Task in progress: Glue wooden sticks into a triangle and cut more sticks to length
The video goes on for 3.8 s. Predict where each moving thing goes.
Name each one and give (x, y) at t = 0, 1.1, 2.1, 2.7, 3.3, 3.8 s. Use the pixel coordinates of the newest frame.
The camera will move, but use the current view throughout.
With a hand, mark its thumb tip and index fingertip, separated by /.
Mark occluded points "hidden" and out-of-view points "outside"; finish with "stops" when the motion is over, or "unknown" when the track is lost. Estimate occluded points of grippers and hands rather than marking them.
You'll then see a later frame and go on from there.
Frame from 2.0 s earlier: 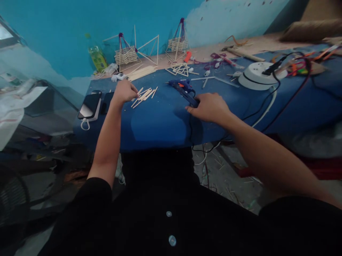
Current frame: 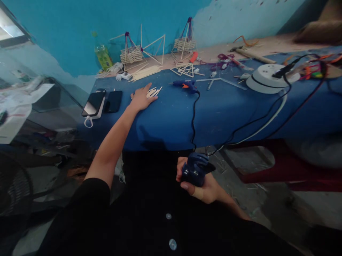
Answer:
dark blue hand cutter: (194, 171) (203, 158) (191, 161) (225, 100) (227, 85) (190, 70)
long wooden stick: hidden hidden hidden (182, 99) (196, 98) (175, 98)
pile of short wooden sticks: (153, 93) (146, 94) stops
left hand: (156, 98)/(151, 83) (133, 80)/(130, 78) (131, 85)/(128, 79) (179, 129)/(179, 128) (132, 95)/(136, 90) (143, 97)/(145, 89)
right hand: (179, 188)/(179, 178) (186, 164)/(186, 163) (179, 169)/(181, 167) (189, 111)/(192, 112) (187, 96)/(193, 101) (174, 88)/(177, 88)

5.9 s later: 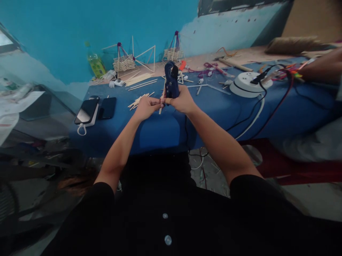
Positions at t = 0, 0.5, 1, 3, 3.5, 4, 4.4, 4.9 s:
dark blue hand cutter: (172, 80) (178, 83) (166, 91) (163, 83) (160, 65) (153, 99) (154, 105) (158, 102)
long wooden stick: (163, 97) (156, 93) (151, 90) (159, 72) (156, 81) (154, 91) (152, 99) (144, 105)
short wooden stick: (161, 107) (157, 105) (151, 102) (153, 85) (148, 95) (142, 104) (137, 112) (135, 108)
left hand: (163, 106)/(163, 107) (158, 102)/(160, 103) (153, 101)/(154, 103) (156, 88)/(154, 89) unknown
right hand: (157, 102)/(164, 97) (179, 101)/(179, 89) (172, 103)/(173, 94) (164, 95)/(169, 93) (157, 81)/(163, 80) (152, 109)/(155, 110) (155, 114)/(159, 116) (157, 112)/(162, 114)

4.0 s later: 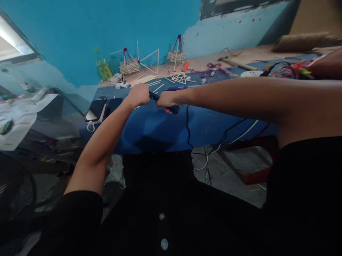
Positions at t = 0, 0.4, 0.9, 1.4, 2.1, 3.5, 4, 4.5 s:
dark blue hand cutter: (157, 98) (157, 104) (161, 101) (162, 95) (164, 90) (168, 92) (159, 77) (154, 68)
long wooden stick: (157, 91) (155, 99) (148, 104) hidden hidden hidden hidden hidden
short wooden stick: (146, 103) (141, 111) (139, 107) hidden hidden hidden hidden hidden
left hand: (145, 101)/(147, 99) (145, 109)/(146, 110) (141, 105)/(143, 107) (151, 100)/(151, 102) (169, 121)/(172, 123) (137, 104)/(141, 107) (141, 110)/(142, 112) (142, 110)/(143, 113)
right hand: (156, 108)/(158, 108) (158, 112)/(161, 114) (160, 111)/(165, 112) (161, 106)/(165, 109) (157, 97)/(160, 102) (164, 104)/(170, 103) unknown

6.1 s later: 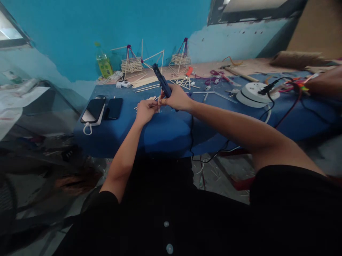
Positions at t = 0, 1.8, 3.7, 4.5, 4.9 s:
dark blue hand cutter: (162, 81) (170, 101) (179, 74) (185, 125) (186, 134)
right hand: (160, 105)/(162, 95) (175, 112)/(177, 104) (177, 94)/(184, 92) (172, 133)/(179, 134) (174, 144)/(179, 143)

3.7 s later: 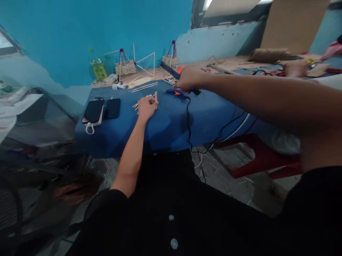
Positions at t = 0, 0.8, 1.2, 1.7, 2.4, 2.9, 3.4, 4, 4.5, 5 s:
dark blue hand cutter: (172, 72) (181, 117) (184, 124) (193, 163) (192, 164) (187, 163) (187, 145) (163, 84) (164, 86) (160, 86)
long wooden stick: (143, 87) (143, 87) (143, 87) hidden hidden (145, 98) (146, 92) (156, 89) (157, 89) (154, 90)
right hand: (171, 90)/(178, 88) (171, 125)/(177, 126) (174, 134)/(179, 134) (198, 186)/(187, 175) (195, 180)/(187, 173) (189, 180)/(183, 173) (178, 155)/(179, 156) (153, 96)/(158, 95) stops

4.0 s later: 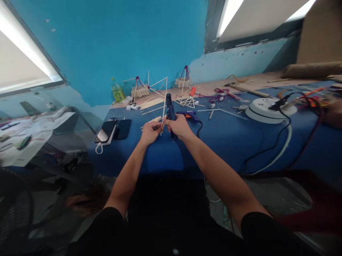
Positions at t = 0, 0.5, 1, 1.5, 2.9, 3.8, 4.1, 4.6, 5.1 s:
dark blue hand cutter: (170, 110) (172, 112) (168, 112) (168, 111) (174, 121) (174, 124) (177, 121) (179, 113) (174, 107)
long wooden stick: (164, 114) (165, 114) (162, 114) (163, 114) (166, 115) (165, 132) (167, 129) (168, 122) (165, 125)
left hand: (164, 128)/(166, 127) (167, 128)/(167, 131) (148, 117)/(148, 116) (166, 128)/(166, 129) (167, 129)/(168, 128) (158, 128)/(160, 128) (160, 132)/(164, 133) (165, 127)/(166, 125) (167, 127)/(168, 125)
right hand: (160, 121)/(165, 120) (163, 124)/(165, 121) (162, 122)/(164, 121) (163, 123)/(164, 121) (178, 129)/(179, 122) (172, 135)/(178, 133) (173, 132)/(179, 132) (172, 124)/(174, 122) (161, 119)/(166, 118)

